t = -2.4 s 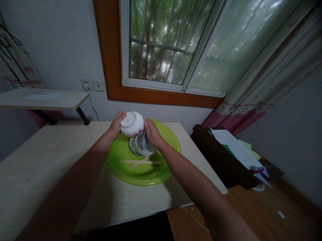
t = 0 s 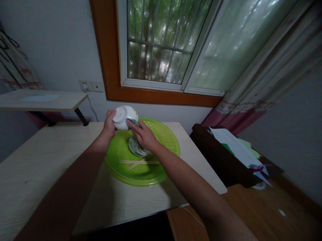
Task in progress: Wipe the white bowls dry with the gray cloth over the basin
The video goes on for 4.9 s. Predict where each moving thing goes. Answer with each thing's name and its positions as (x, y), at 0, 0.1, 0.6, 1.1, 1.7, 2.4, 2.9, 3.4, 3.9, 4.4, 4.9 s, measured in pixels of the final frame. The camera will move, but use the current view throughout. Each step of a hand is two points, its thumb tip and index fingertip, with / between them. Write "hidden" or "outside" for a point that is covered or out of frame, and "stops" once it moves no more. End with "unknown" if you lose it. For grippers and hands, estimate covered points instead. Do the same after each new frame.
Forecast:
white bowl with pink flowers: (124, 118) (125, 118) (126, 119) (127, 120) (129, 125) (129, 125) (130, 125) (129, 125) (128, 124) stops
gray cloth: (135, 131) (135, 130) (136, 129) (139, 127) (139, 126) (136, 131) (138, 135) (136, 134) (136, 132) (130, 130) (128, 131)
left hand: (116, 112)/(115, 113) (117, 112)/(116, 113) (119, 112)/(117, 113) (120, 113)/(118, 114) (127, 117)/(126, 115) (129, 118)/(127, 115) (129, 118)/(127, 114) (120, 113)/(125, 115) (119, 112)/(123, 114) stops
right hand: (134, 131)/(127, 121) (134, 130)/(128, 120) (136, 131)/(129, 121) (139, 128)/(132, 120) (140, 128)/(134, 121) (132, 133)/(128, 125) (136, 128)/(132, 119) (135, 129)/(131, 120) (134, 129)/(134, 123) (133, 130)/(129, 121) (131, 135)/(126, 128)

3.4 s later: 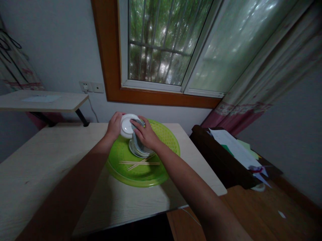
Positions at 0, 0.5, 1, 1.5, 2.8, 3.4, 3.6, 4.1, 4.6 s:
white bowl with pink flowers: (129, 126) (128, 125) (128, 124) (128, 124) (123, 119) (126, 120) (127, 122) (128, 124) (129, 124)
gray cloth: (137, 135) (137, 133) (131, 130) (129, 132) (133, 137) (127, 135) (127, 134) (136, 131) (142, 134)
left hand: (121, 114)/(125, 116) (120, 113)/(123, 115) (121, 114)/(123, 116) (120, 114)/(122, 115) (109, 111)/(112, 113) (115, 113)/(116, 114) (118, 113)/(119, 114) stops
right hand: (135, 130)/(131, 121) (135, 130)/(134, 124) (133, 131)/(129, 122) (132, 136)/(126, 129) (136, 134)/(131, 128) (132, 137)/(124, 130) (130, 136)/(123, 129) (138, 126)/(136, 119) (136, 128)/(137, 125)

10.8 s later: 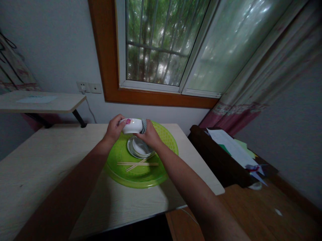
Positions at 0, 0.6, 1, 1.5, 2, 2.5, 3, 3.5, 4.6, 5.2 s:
white bowl with pink flowers: (133, 126) (133, 126) (133, 126) (134, 123) (138, 120) (136, 121) (135, 124) (136, 123) (137, 123) (139, 126)
gray cloth: (144, 127) (144, 126) (144, 126) (146, 125) (151, 122) (149, 124) (139, 123) (146, 131) (145, 129) (146, 134)
left hand: (127, 121)/(126, 123) (126, 121)/(126, 123) (126, 120)/(125, 123) (127, 120)/(127, 118) (135, 129)/(131, 115) (136, 131)/(128, 120) (134, 132)/(131, 124) (134, 131)/(129, 120) (135, 132)/(131, 123) (134, 134)/(135, 124)
right hand: (135, 134)/(140, 122) (135, 133)/(140, 122) (135, 134)/(140, 122) (136, 132)/(142, 121) (141, 128)/(147, 118) (140, 129)/(144, 117) (138, 129)/(133, 120) (146, 122)/(143, 116) (137, 128)/(144, 114) (142, 123)/(145, 123)

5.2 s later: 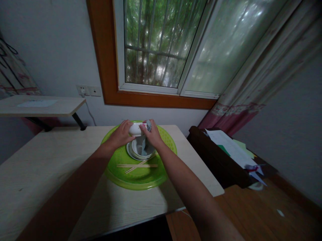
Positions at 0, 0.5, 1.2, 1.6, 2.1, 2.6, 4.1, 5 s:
white bowl with pink flowers: (138, 129) (138, 129) (137, 126) (136, 124) (134, 122) (133, 122) (133, 124) (131, 122)
gray cloth: (145, 136) (146, 136) (147, 139) (148, 141) (149, 142) (144, 148) (142, 122) (132, 118)
left hand: (133, 137)/(134, 126) (133, 136)/(134, 127) (135, 133)/(130, 119) (137, 133)/(129, 119) (136, 130)/(126, 118) (135, 130)/(127, 117) (134, 132)/(130, 120) (134, 129)/(127, 119)
right hand: (141, 125)/(144, 125) (138, 128)/(144, 126) (150, 121)/(149, 125) (150, 120)/(150, 122) (147, 125)/(149, 129) (139, 142)/(142, 144) (137, 130)/(137, 129) (137, 130)/(131, 122)

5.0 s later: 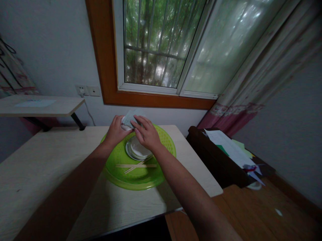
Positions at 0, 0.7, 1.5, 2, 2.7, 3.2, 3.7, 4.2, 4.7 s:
white bowl with pink flowers: (130, 123) (128, 120) (127, 120) (129, 120) (132, 125) (134, 127) stops
gray cloth: (131, 118) (133, 120) (134, 122) (134, 124) (137, 130) (140, 132) (143, 134) (140, 133) (143, 137)
left hand: (133, 129)/(126, 119) (130, 127)/(121, 118) (129, 127)/(121, 117) (128, 128)/(122, 118) (134, 132)/(128, 121) (134, 135)/(131, 123) (137, 137)/(132, 125) (133, 135)/(131, 124) (135, 136)/(132, 124)
right hand: (136, 130)/(130, 122) (135, 131)/(131, 124) (136, 129)/(133, 123) (135, 131)/(131, 123) (136, 130)/(134, 117) (139, 128)/(141, 117) (146, 123)/(145, 119) (134, 132)/(140, 121) (144, 124)/(141, 123)

